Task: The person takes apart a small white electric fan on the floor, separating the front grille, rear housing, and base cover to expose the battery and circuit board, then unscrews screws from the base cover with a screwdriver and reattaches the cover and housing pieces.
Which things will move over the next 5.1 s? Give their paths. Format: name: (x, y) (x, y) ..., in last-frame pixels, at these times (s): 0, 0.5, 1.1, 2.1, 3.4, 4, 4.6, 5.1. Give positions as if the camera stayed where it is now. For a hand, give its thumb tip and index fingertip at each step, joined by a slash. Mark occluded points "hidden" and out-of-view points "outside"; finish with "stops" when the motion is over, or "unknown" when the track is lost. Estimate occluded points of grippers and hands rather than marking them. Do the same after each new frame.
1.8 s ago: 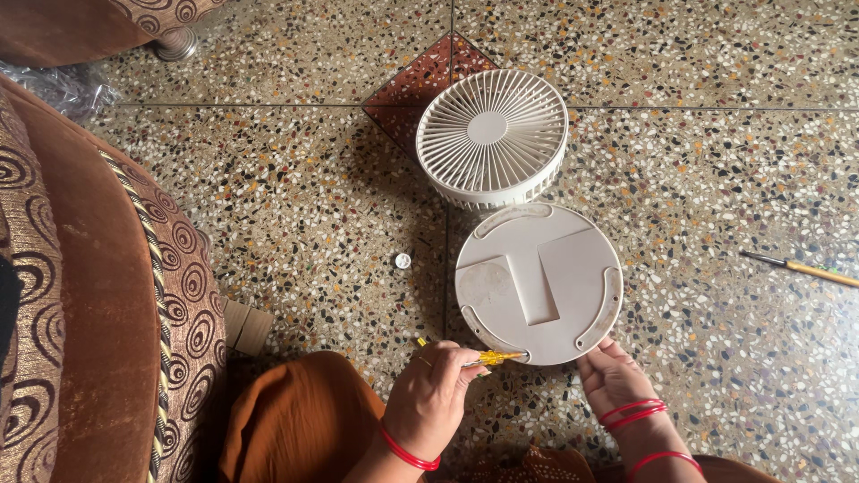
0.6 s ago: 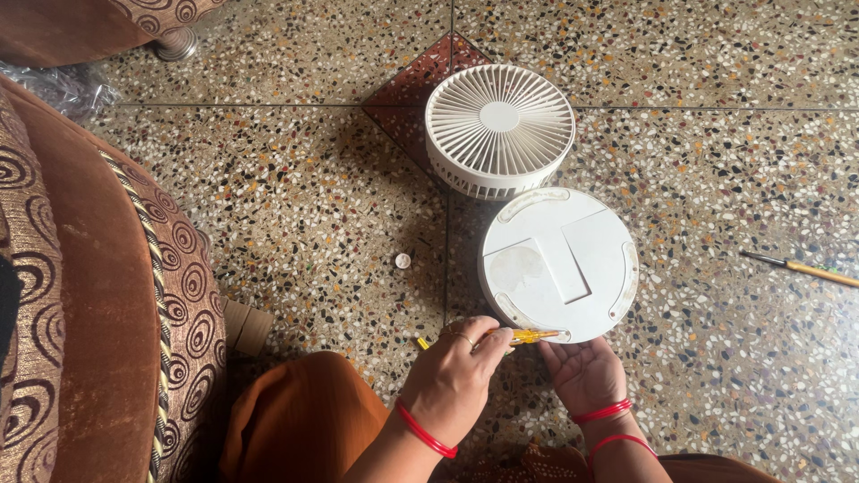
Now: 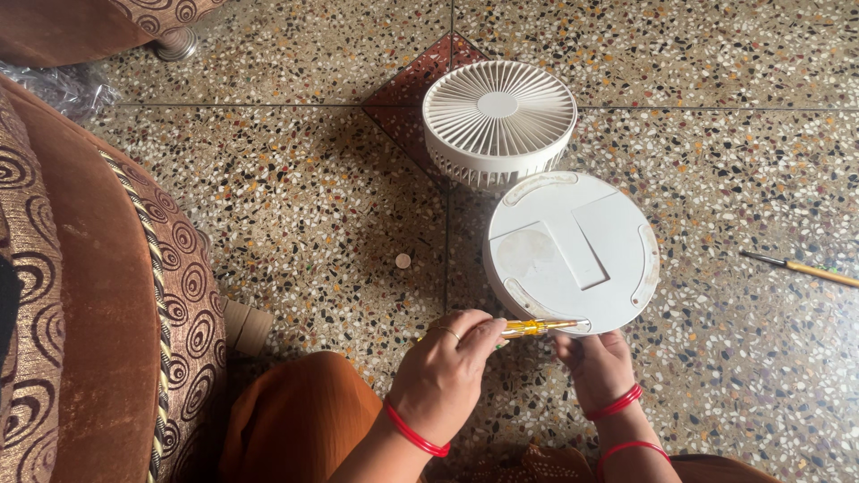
small white folding fan with round base: (542, 199) (524, 199) stops
translucent amber tester screwdriver: (528, 327) (499, 324) (516, 326) hidden (466, 323) (531, 329) (527, 319) (529, 319)
left hand: (488, 341)/(495, 321) (467, 336)/(475, 314) (511, 338)/(504, 313) (532, 385)/(493, 358) (468, 333)/(468, 298) (537, 335)/(527, 312) (507, 320)/(505, 285) (531, 326)/(538, 308)
right hand: (582, 323)/(576, 315) (568, 324)/(585, 299) stops

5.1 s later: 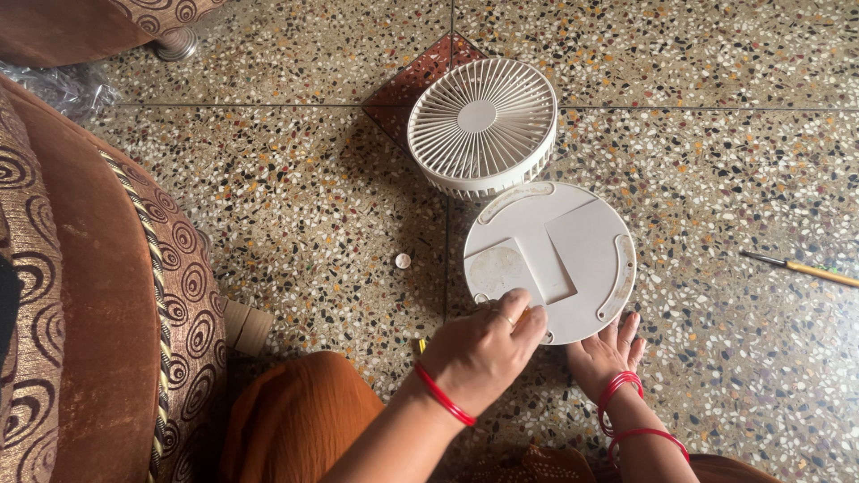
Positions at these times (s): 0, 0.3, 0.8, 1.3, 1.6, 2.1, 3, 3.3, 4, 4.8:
small white folding fan with round base: (523, 205) (523, 207) (524, 207) (521, 205) (521, 207) (511, 184) (490, 157) (496, 160) stops
translucent amber tester screwdriver: (528, 319) (538, 328) (535, 332) (522, 328) (530, 331) (526, 301) (493, 265) (501, 266) (510, 278) (492, 272)
left hand: (530, 326)/(537, 308) (534, 315)/(503, 315) (502, 327)/(505, 306) (517, 328)/(509, 302) (485, 327)/(490, 310) (505, 286)/(501, 279) (471, 255)/(487, 241) (470, 254)/(493, 236) (490, 256)/(511, 236) (458, 254)/(464, 248)
right hand: (569, 327)/(584, 303) (568, 328)/(582, 306) (568, 328)/(582, 307) (566, 326)/(584, 304) (565, 330)/(578, 306) (555, 307)/(574, 279) (524, 286)/(551, 257) (536, 287)/(550, 256) stops

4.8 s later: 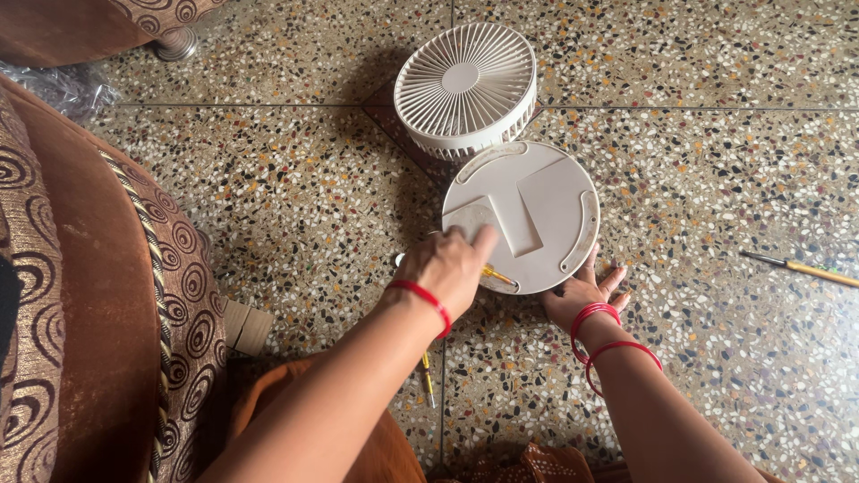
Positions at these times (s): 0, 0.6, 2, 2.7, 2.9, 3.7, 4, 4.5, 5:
translucent amber tester screwdriver: (491, 272) (497, 278) (499, 279) (487, 280) (494, 280) (492, 277) (538, 272) hidden hidden
left hand: (457, 254)/(464, 248) (465, 265)/(466, 259) (468, 271)/(485, 259) (454, 271)/(461, 264) (476, 275)/(455, 283) (460, 282)/(464, 273) (505, 271)/(520, 258) (528, 288)/(528, 282) (532, 283)/(531, 273)
right hand: (537, 286)/(549, 259) (539, 288)/(551, 258) (536, 293)/(549, 262) (534, 294)/(548, 261) (533, 296)/(548, 262) (533, 300)/(544, 265) (534, 301)/(544, 261) (523, 303)/(548, 262) (523, 299)/(548, 257)

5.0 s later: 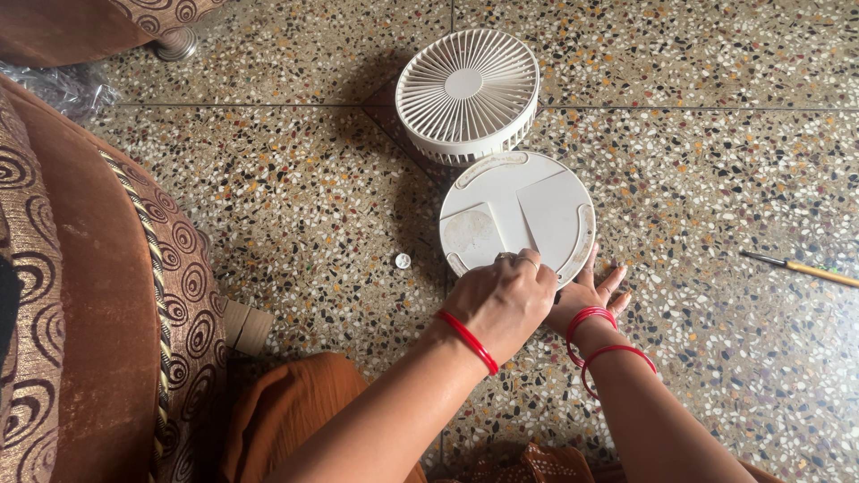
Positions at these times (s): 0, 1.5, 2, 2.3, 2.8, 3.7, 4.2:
translucent amber tester screwdriver: hidden hidden hidden hidden (526, 274) (546, 275) hidden
left hand: (531, 284)/(531, 274) (540, 277)/(541, 264) (540, 261)/(525, 259) (511, 270)/(549, 237) (518, 274)/(502, 281) (537, 272)/(521, 277) (527, 274)/(533, 263)

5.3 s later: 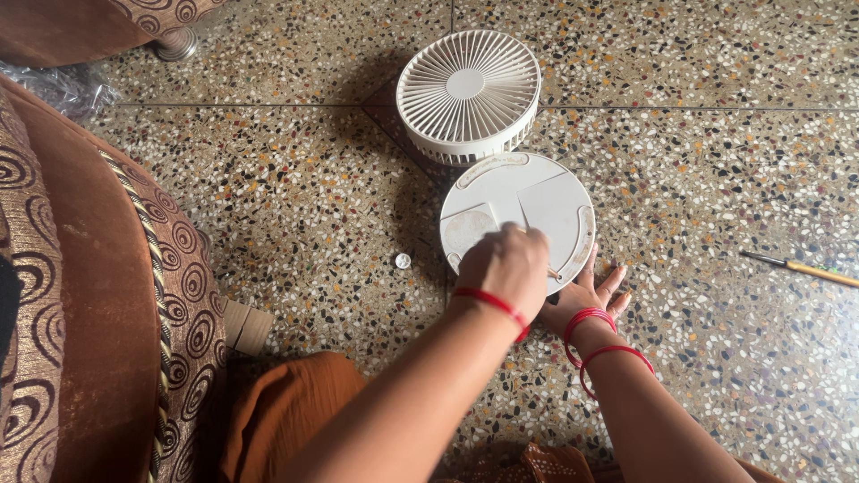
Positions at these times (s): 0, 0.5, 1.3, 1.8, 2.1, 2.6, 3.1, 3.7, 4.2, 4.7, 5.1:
small white folding fan with round base: (498, 172) (498, 172) (498, 172) (498, 172) (498, 172) (498, 172) (498, 172) (497, 178) (494, 191) stops
translucent amber tester screwdriver: (552, 274) (549, 271) hidden hidden (551, 272) (543, 241) (575, 232) (563, 243) (560, 250) hidden hidden
left hand: (529, 246)/(522, 246) (512, 265)/(524, 251) (532, 260)/(539, 251) (546, 264)/(528, 246) (520, 266)/(528, 257) (523, 248)/(504, 251) (544, 238)/(550, 227) (540, 240)/(538, 235) (532, 246)/(534, 236) (573, 258)/(569, 250) (575, 258)/(574, 249)
right hand: (523, 302)/(553, 255) (536, 300)/(546, 259) (529, 295)/(553, 254) (522, 299)/(556, 256) (530, 299)/(550, 256) (530, 295)/(549, 255) (529, 296)/(550, 254) (526, 308)/(556, 261) (544, 332)/(552, 274) (542, 334)/(557, 266) (540, 332)/(560, 270)

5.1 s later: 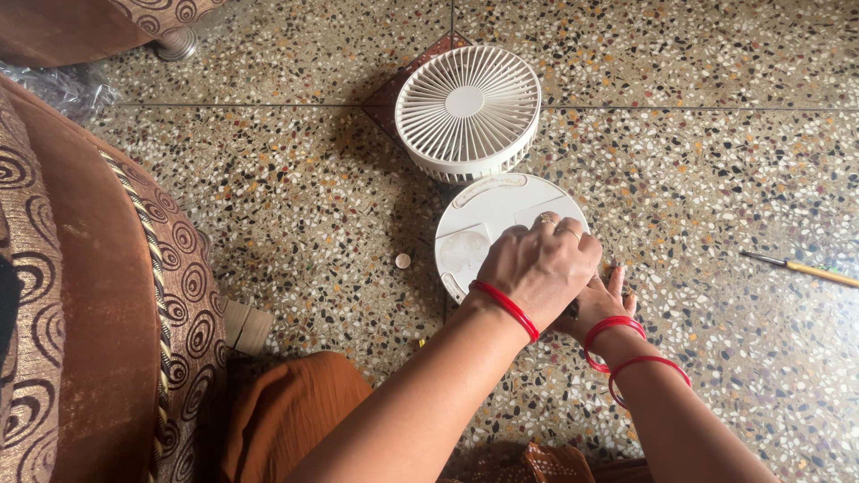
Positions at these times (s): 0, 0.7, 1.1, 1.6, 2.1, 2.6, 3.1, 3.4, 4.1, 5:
left hand: (573, 255)/(572, 247) (570, 261)/(555, 249) (561, 242)/(583, 217) (555, 255)/(543, 247) (568, 255)/(563, 245) (543, 258)/(557, 240) (557, 242)/(545, 249) (560, 259)/(566, 222) (566, 239)/(548, 254) (559, 252)/(547, 255)

